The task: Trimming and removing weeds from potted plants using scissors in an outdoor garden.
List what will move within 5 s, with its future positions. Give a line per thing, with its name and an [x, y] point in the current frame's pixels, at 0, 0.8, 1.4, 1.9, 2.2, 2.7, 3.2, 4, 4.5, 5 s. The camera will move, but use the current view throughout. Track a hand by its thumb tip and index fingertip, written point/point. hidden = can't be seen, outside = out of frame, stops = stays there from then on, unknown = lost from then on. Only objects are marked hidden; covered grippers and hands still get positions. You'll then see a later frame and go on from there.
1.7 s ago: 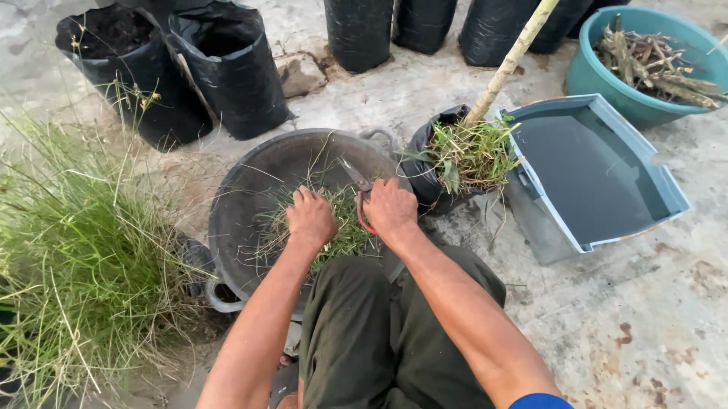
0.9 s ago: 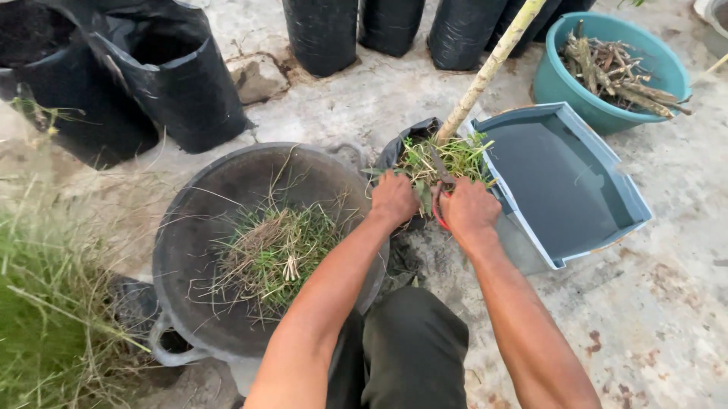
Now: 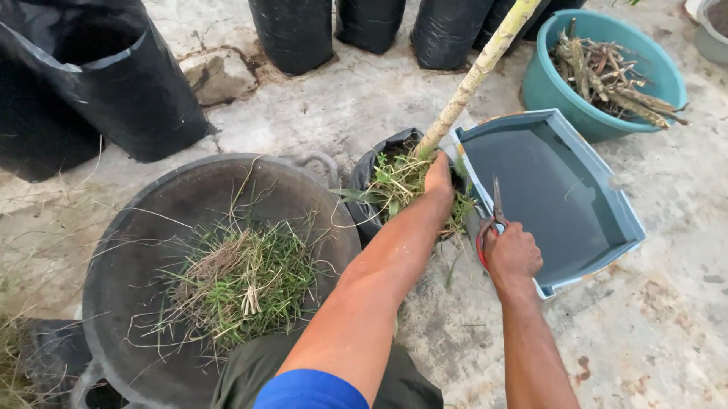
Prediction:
red-handled scissors: [496, 219] [467, 221] [453, 217] [435, 213] [459, 202] [369, 202] [284, 257] [319, 243] [450, 204] [454, 229]
small bunch of green weed sprigs: [448, 176] [434, 191] [454, 182] [454, 148] [413, 110] [318, 167] [240, 261] hidden hidden hidden
left hand: [433, 196]/[439, 175] [432, 202]/[423, 191] [437, 188]/[437, 188] [436, 147]/[431, 146] [403, 114]/[392, 117] [304, 176]/[298, 176] [223, 281]/[217, 274] [261, 266]/[260, 257] [420, 271]/[401, 264] [456, 223]/[480, 228]
right hand: [487, 226]/[509, 234] [454, 231]/[485, 230] [429, 236]/[472, 213] [429, 214]/[451, 228] [440, 209]/[479, 210] [366, 212]/[394, 219] [282, 260]/[313, 255] [307, 254]/[345, 243] [432, 215]/[468, 219] [449, 242]/[471, 236]

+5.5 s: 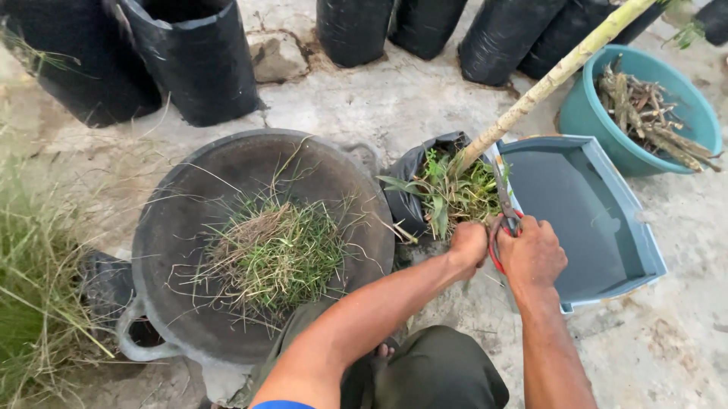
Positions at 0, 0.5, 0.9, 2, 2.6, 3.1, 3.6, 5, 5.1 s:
red-handled scissors: [506, 214] [442, 209] [452, 197] [473, 187] [469, 192] [472, 196] [442, 208] [442, 211] [438, 216]
left hand: [486, 225]/[488, 239] [413, 173]/[415, 181] [362, 191]/[348, 173] [453, 158]/[456, 159] [446, 151]/[450, 151] [327, 196]/[324, 190] [391, 188]/[392, 171] [425, 196]/[420, 191] [424, 196]/[420, 190]
right hand: [502, 225]/[521, 225] [436, 220]/[459, 216] [435, 207]/[471, 209] [465, 196]/[493, 199] [472, 202]/[484, 213] [460, 205]/[492, 211] [440, 223]/[467, 216] [438, 222]/[457, 220] [441, 216]/[455, 225]

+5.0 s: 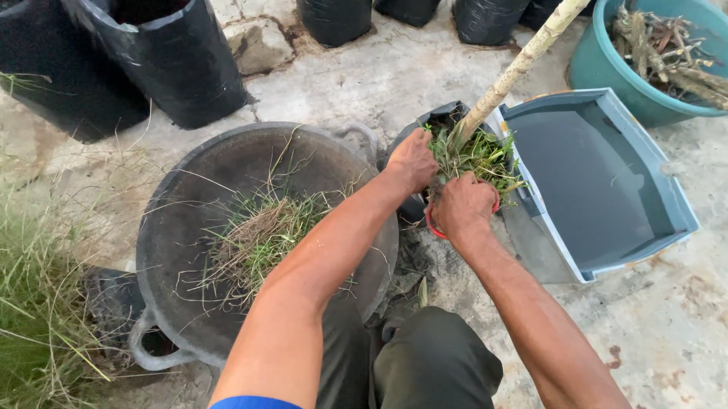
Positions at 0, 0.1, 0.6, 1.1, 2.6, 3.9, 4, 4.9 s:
red-handled scissors: [439, 193] [435, 199] [441, 189] [437, 180] [493, 233] [476, 234] [473, 232] [470, 218]
left hand: [420, 178]/[414, 174] [419, 179]/[414, 173] [352, 167]/[349, 161] [301, 211]/[292, 196] [455, 193]/[425, 198] [433, 202]/[439, 209] [431, 203]/[436, 211] [424, 187]/[422, 201]
right hand: [435, 206]/[456, 202] [438, 198]/[454, 206] [450, 201]/[467, 202] [425, 198]/[468, 193] [469, 224]/[496, 235] [468, 217]/[474, 244] [465, 214]/[471, 243] [451, 204]/[469, 230]

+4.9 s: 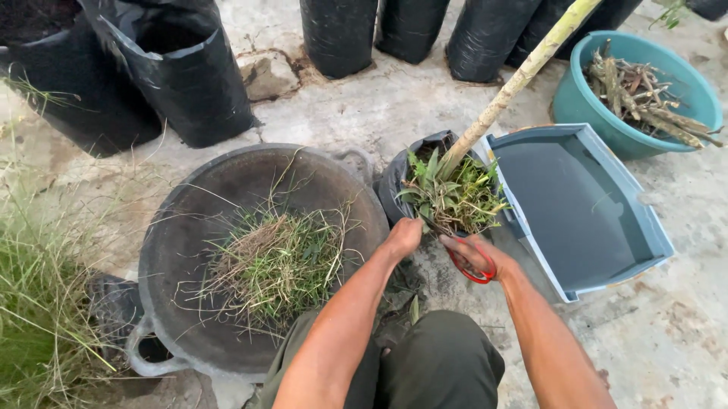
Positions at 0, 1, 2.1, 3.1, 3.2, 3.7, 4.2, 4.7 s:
red-handled scissors: [462, 250] [416, 248] [185, 297] outside outside outside outside outside
left hand: [418, 218]/[416, 231] [331, 244]/[316, 234] [157, 344]/[107, 300] outside outside outside outside outside
right hand: [443, 236]/[461, 262] [390, 247]/[425, 253] [179, 320]/[225, 294] outside outside outside outside outside

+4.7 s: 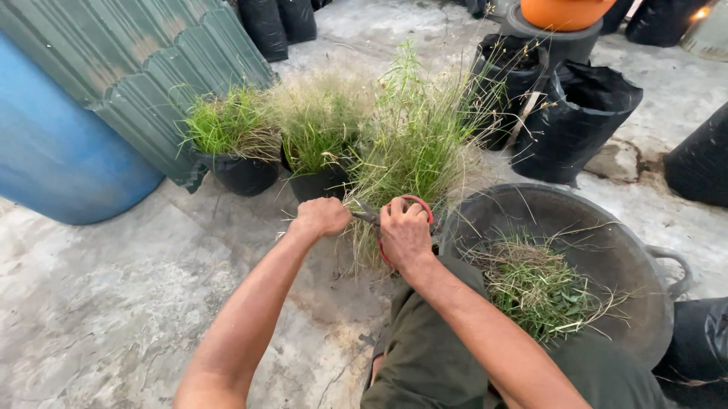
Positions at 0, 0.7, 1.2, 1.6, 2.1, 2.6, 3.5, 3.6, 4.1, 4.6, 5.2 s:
red-handled scissors: [379, 219] [371, 219] [382, 224] [393, 217] [551, 222] [612, 253] [590, 261] [577, 254] [539, 240] [543, 232] [538, 201]
small tuft of dry grass stalks: [348, 211] [351, 207] [345, 198] [368, 184] [524, 180] hidden hidden hidden hidden hidden hidden
left hand: [341, 211]/[335, 217] [348, 211]/[346, 220] [336, 199]/[334, 210] [364, 185]/[358, 200] [516, 193]/[505, 188] [561, 252]/[556, 229] [487, 205]/[495, 191] [466, 198]/[473, 184] [413, 190]/[412, 170] [479, 197]/[496, 179] [495, 185]/[497, 174]
right hand: [392, 226]/[396, 214] [383, 226]/[390, 216] [399, 235]/[407, 218] [406, 235]/[413, 227] [546, 234]/[569, 239] [605, 266]/[628, 277] [583, 269]/[608, 281] [570, 264]/[597, 276] [531, 245]/[562, 255] [537, 243]/[564, 250] [532, 214]/[557, 214]

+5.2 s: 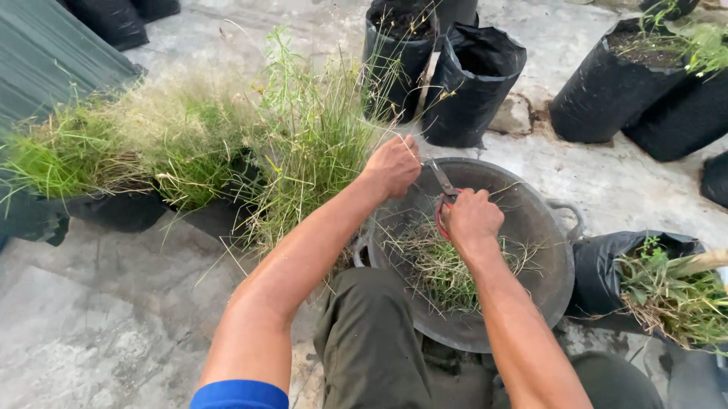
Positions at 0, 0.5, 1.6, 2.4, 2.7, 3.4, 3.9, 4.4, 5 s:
red-handled scissors: [448, 193] [417, 170] [366, 190] [345, 188] [341, 195] [335, 196] [333, 195] [372, 200] [486, 206]
bunch of long grass stems: hidden hidden [309, 154] [261, 144] [261, 147] [251, 150] [236, 156] [261, 134] [415, 111]
left hand: [403, 184]/[402, 171] [359, 173]/[361, 146] [298, 185]/[281, 178] [325, 167]/[299, 175] [327, 162]/[305, 174] [313, 158]/[299, 172] [300, 156]/[284, 171] [328, 138]/[315, 149] [503, 122]/[484, 120]
right hand: [445, 209]/[469, 202] [416, 181]/[441, 176] [377, 199]/[390, 188] [338, 209]/[371, 182] [345, 194]/[363, 201] [343, 199]/[359, 214] [322, 214]/[360, 199] [381, 209]/[397, 218] [478, 215]/[506, 225]

